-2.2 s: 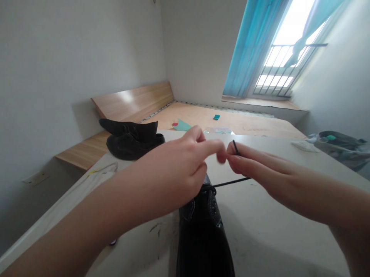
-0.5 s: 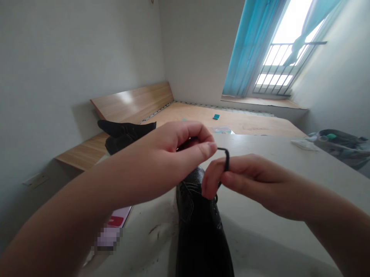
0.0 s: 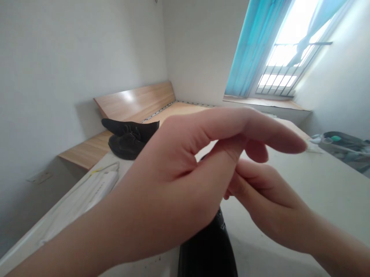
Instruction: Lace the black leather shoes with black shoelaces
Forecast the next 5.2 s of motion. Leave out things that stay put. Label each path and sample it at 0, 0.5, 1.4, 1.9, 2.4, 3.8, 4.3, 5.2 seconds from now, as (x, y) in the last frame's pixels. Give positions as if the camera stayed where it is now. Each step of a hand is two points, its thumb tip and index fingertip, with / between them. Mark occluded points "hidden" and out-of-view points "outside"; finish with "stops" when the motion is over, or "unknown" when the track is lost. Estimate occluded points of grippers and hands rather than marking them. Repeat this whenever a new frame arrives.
black shoelace: (232, 171) (233, 173) (223, 150) (211, 160) (217, 167) (211, 175) (216, 188) (216, 194)
right hand: (215, 169)/(214, 192) (227, 148)/(222, 185) (219, 146)/(217, 172) (225, 144)/(230, 170) (208, 173)/(221, 192) (238, 134)/(235, 160) (229, 133)/(234, 168) (214, 162)/(226, 189)

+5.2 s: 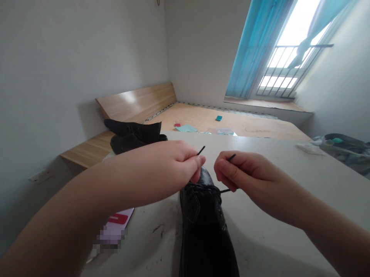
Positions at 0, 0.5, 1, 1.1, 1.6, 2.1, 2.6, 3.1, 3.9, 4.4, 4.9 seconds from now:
black leather shoe: (206, 227) (206, 227) (206, 227) (206, 227) (206, 227) (206, 227) (206, 227) (206, 227) (197, 237) (199, 245) (197, 243)
black shoelace: (215, 192) (213, 191) (203, 190) (204, 189) (207, 190) (208, 192) (204, 195) (204, 195) (205, 189) (200, 190) (199, 195)
left hand: (205, 160)/(191, 184) (226, 158)/(218, 188) (193, 173)/(180, 193) (195, 177)/(182, 195) (204, 195)/(186, 205) (204, 197)/(185, 211) (194, 196)/(176, 221) (178, 197)/(166, 208) (198, 197)/(198, 204) (198, 201)/(203, 203) (194, 201)/(202, 199)
right hand: (214, 160)/(225, 186) (215, 169)/(222, 191) (217, 188)/(225, 204) (218, 189)/(224, 202) (212, 199)/(221, 208) (215, 196)/(225, 209) (221, 192)/(230, 210) (237, 194)/(223, 197) (196, 205)/(206, 215) (196, 204)/(204, 212) (194, 204)/(205, 209)

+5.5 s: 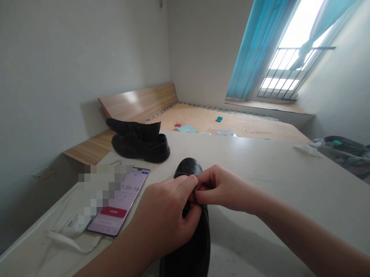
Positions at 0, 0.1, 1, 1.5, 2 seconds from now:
black leather shoe: (194, 240) (194, 243) (191, 230) (183, 220) (185, 215)
black shoelace: (194, 195) (194, 197) (190, 189) (187, 184) (187, 185)
left hand: (188, 200)/(194, 199) (188, 201)/(193, 201) (186, 196)/(186, 199) (183, 186)/(182, 193) (173, 186)/(171, 195)
right hand: (195, 200)/(197, 206) (198, 202)/(202, 206) (189, 195)/(195, 200) (192, 185)/(195, 193) (201, 185)/(206, 193)

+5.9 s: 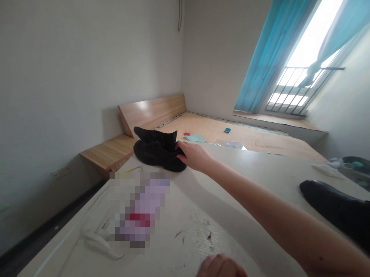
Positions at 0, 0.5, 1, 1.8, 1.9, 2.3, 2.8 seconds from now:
black leather shoe: (160, 156) (233, 210) (302, 271) (301, 238) (302, 232) (299, 220) (311, 232)
black insole: (157, 138) (242, 186) (281, 234) (282, 224) (282, 219) (291, 218) (258, 185)
right hand: (176, 157)/(176, 150) (266, 233)/(256, 219) (324, 258)/(295, 201) (293, 195)/(291, 198) (289, 197)/(282, 197) (304, 185)/(287, 184) (271, 192)/(275, 189)

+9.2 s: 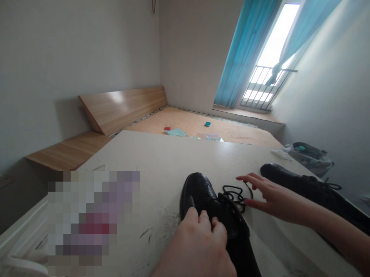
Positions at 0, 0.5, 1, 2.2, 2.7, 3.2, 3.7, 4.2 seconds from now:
black leather shoe: (223, 223) (219, 221) (208, 222) stops
black shoelace: (236, 196) (232, 188) (200, 154) (173, 86) (152, 84) (181, 192) (216, 179) (214, 180)
left hand: (223, 246)/(221, 241) (225, 263)/(211, 264) (213, 207)/(190, 211) (95, 46)/(125, 67) unknown
right hand: (245, 196)/(237, 179) (230, 178)/(231, 182) (194, 169)/(193, 182) (245, 125)/(239, 126) (259, 134)/(255, 135) (243, 124)/(237, 126) (210, 164)/(206, 176) (211, 158)/(212, 163)

